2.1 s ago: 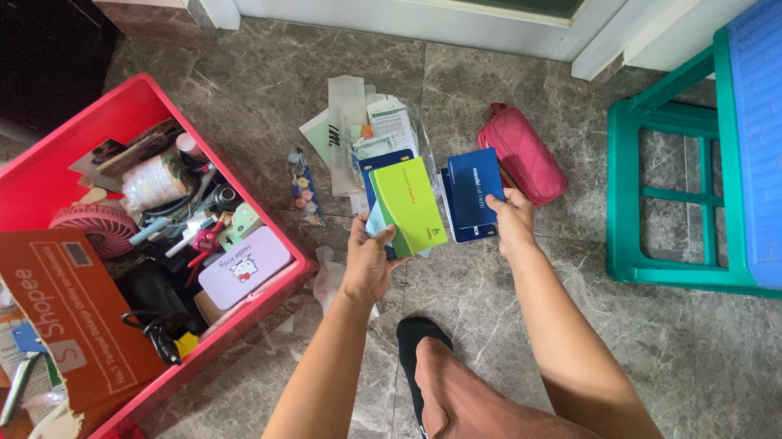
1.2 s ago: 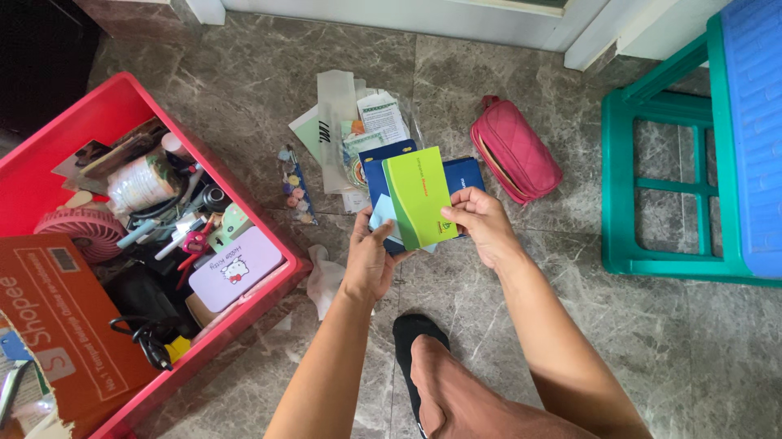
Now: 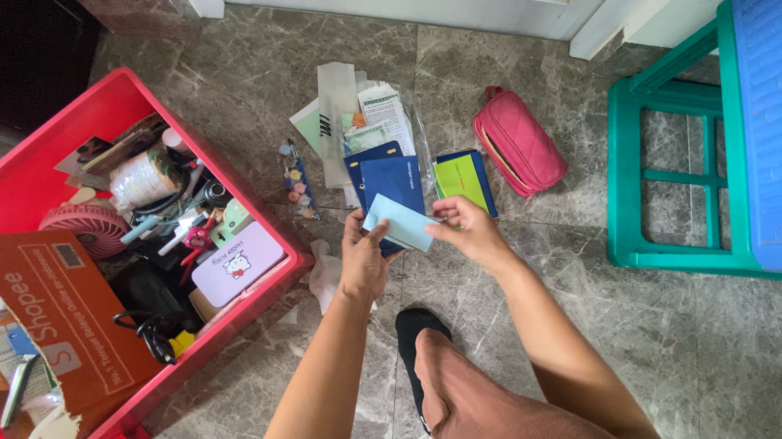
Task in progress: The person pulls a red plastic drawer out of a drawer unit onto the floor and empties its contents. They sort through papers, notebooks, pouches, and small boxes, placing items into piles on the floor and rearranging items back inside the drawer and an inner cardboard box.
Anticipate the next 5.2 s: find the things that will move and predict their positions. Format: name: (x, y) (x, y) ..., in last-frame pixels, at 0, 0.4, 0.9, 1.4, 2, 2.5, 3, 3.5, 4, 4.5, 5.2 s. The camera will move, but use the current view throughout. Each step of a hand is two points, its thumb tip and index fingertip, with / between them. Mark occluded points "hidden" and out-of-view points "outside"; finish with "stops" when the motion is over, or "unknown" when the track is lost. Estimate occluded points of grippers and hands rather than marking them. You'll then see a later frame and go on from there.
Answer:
light blue card: (401, 223) (405, 220) (427, 200) (488, 201) (513, 204) stops
blue Mandiri passbook: (393, 183) (401, 181) (372, 207) (401, 216) (433, 216) (474, 191) (465, 189) hidden hidden hidden hidden
navy patterned BCA passbook: (367, 157) (366, 161) (331, 189) (364, 195) (402, 201) (404, 213) (417, 218) (471, 189) (278, 236) stops
orange Shopee cardboard box: (59, 332) (59, 332) (59, 332) (59, 332) (59, 332) (59, 332) (59, 332) (59, 332) (59, 332) (59, 332) (34, 291)
left hand: (385, 222)/(373, 210) (393, 234)/(379, 210) (367, 246)/(350, 217) (389, 255)/(380, 223) (421, 252)/(406, 224) (392, 236)/(389, 222) (401, 245)/(404, 226) (413, 241)/(412, 221) (366, 206)/(370, 176) outside/(8, 189) outside
right hand: (434, 225)/(439, 207) (436, 223)/(437, 222) (452, 211)/(451, 210) (502, 214)/(505, 211) (482, 219)/(485, 220) (490, 198)/(488, 192) (466, 210)/(464, 199) (484, 193)/(484, 176) (414, 149)/(402, 132) (32, 203)/outside (117, 236)/(133, 223)

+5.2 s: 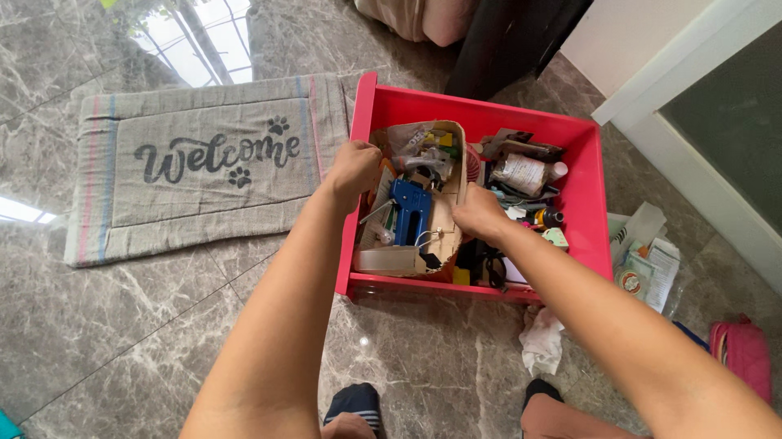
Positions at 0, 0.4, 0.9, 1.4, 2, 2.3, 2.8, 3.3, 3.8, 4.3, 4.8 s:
orange Shopee cardboard box: (412, 201) (421, 203) (449, 202) (447, 203) (445, 203) (440, 206) (440, 220) stops
blue staple gun: (409, 210) (409, 210) (409, 210) (439, 206) (452, 194) (473, 179) (643, 186) (678, 304) (588, 278) (568, 254) (578, 243)
left hand: (379, 157)/(381, 165) (388, 167)/(379, 163) (403, 163)/(391, 175) (410, 159)/(411, 185) (410, 159)/(401, 178) (415, 161)/(388, 161) (534, 202)/(525, 177) (600, 311)/(613, 284) (574, 292)/(592, 261) (576, 289)/(588, 257) (580, 289)/(595, 257)
right hand: (456, 208)/(461, 206) (479, 211)/(469, 201) (505, 216)/(498, 203) (428, 230)/(447, 229) (445, 203)/(450, 202) (487, 187)/(475, 187) (647, 201)/(635, 196) (660, 301)/(667, 293) (569, 283)/(580, 276) (550, 263)/(568, 260) (603, 262)/(596, 256)

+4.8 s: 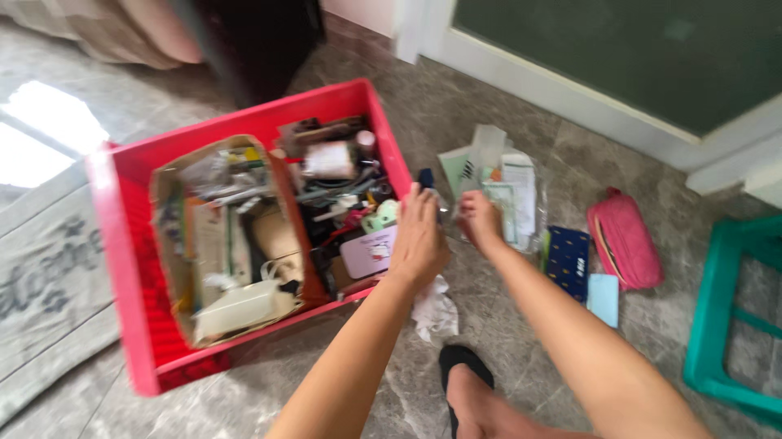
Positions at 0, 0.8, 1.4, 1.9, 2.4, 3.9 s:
orange Shopee cardboard box: (235, 241) (235, 241) (214, 222) (179, 241) (179, 241) (190, 236)
black wristwatch: (252, 244) (252, 244) (251, 213) (232, 176) (356, 185) hidden
left hand: (436, 229)/(435, 193) (224, 189)/(232, 187) (226, 196)/(233, 189) (236, 188)/(248, 177) (264, 185)/(278, 184) (196, 219)/(190, 212)
right hand: (454, 191)/(450, 186) (274, 204)/(261, 195) (253, 181)/(263, 178) (266, 162)/(269, 136) (388, 187)/(361, 157) (295, 201)/(283, 158)

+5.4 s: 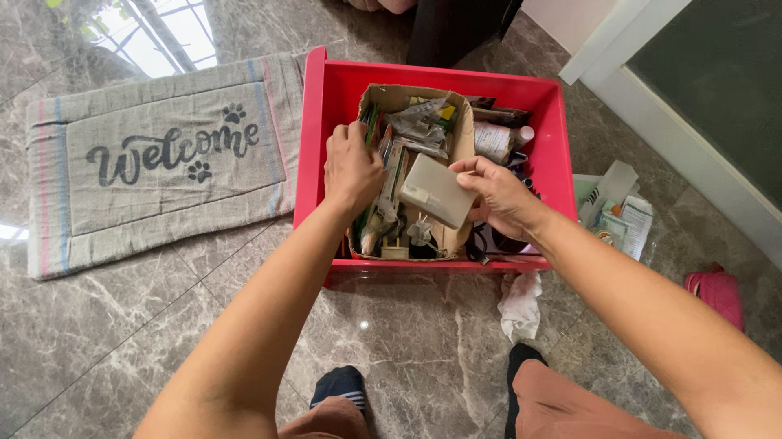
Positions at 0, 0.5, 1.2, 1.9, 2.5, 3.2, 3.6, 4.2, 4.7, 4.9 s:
orange Shopee cardboard box: (412, 174) (400, 196) stops
translucent plastic snap case: (437, 191) (443, 173) (527, 155) (664, 243) (670, 284) (669, 262) (673, 268) (669, 275) (658, 278) (649, 281)
left hand: (375, 150)/(363, 130) (419, 152)/(423, 159) (479, 127)/(512, 153) (574, 205)/(609, 232) (578, 254)/(623, 283) (624, 243)/(627, 254) (644, 264)/(632, 248) (637, 265)/(625, 251) (632, 271)/(626, 257) (626, 272)/(617, 258)
right hand: (459, 176)/(451, 172) (470, 160)/(461, 161) (525, 163)/(515, 131) (674, 233)/(637, 199) (691, 256)/(648, 234) (623, 290)/(646, 234) (655, 271)/(656, 234) (654, 277)/(641, 247) (642, 286)/(645, 247) (633, 288)/(640, 252)

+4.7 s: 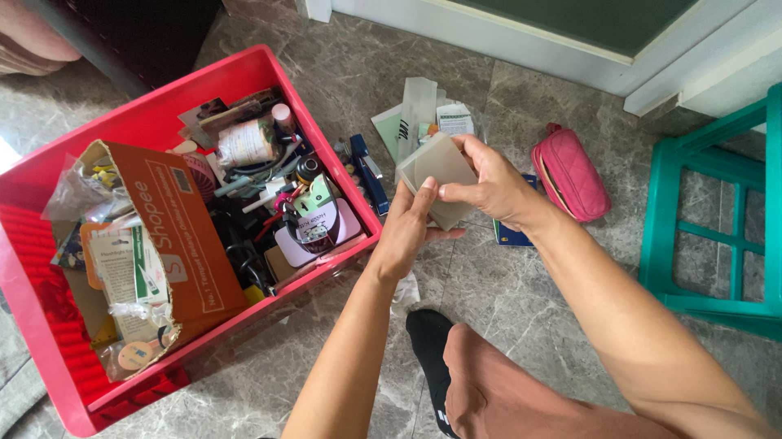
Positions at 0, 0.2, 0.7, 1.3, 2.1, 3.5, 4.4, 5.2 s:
orange Shopee cardboard box: (147, 256) (147, 256) (147, 256) (147, 256) (147, 256) (163, 211) (137, 249) (137, 249)
translucent plastic snap case: (439, 180) (437, 186) (494, 163) (513, 137) (505, 130) stops
small white and green carton: (148, 262) (148, 262) (148, 262) (148, 262) hidden (135, 218) (229, 137) (472, 177)
left hand: (430, 181)/(432, 165) (425, 185)/(427, 170) (446, 200)/(438, 199) (458, 211)/(460, 209) (295, 163)/(302, 162) (114, 240)/(131, 228) (238, 153)/(255, 142) (382, 224)/(388, 201)
right hand: (442, 192)/(435, 148) (437, 198)/(435, 155) (495, 171)/(502, 146) (517, 146)/(530, 117) (308, 152)/(295, 133) (154, 234)/(176, 203) (302, 162)/(292, 143) (472, 197)/(475, 180)

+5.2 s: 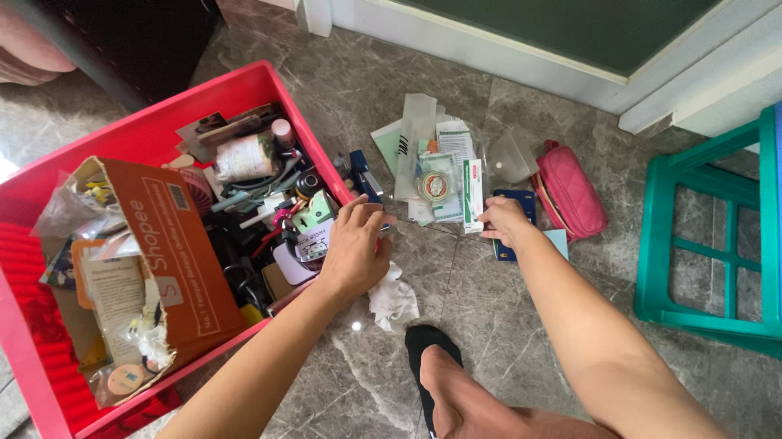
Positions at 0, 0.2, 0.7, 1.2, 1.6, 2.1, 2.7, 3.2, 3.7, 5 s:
orange Shopee cardboard box: (137, 278) (137, 278) (137, 278) (137, 278) (137, 278) (140, 243) (185, 221) (164, 177) (213, 183) (155, 213)
small white and green carton: (473, 195) (470, 207) (407, 218) (403, 227) stops
left hand: (383, 243)/(390, 220) (385, 243)/(392, 220) (358, 233)/(368, 208) (326, 234)/(331, 214) (237, 205)/(242, 195) (104, 260)/(110, 256) (142, 272)/(130, 262) (89, 237)/(90, 223) (154, 231)/(153, 218) (84, 278)/(87, 259)
right hand: (472, 213)/(474, 196) (473, 227)/(470, 211) (418, 231)/(408, 224) (406, 204)/(400, 195) (285, 177)/(264, 170) (203, 215)/(217, 182) (269, 191)/(256, 173) (274, 153)/(254, 134) (297, 149)/(280, 130) (295, 205)/(286, 203)

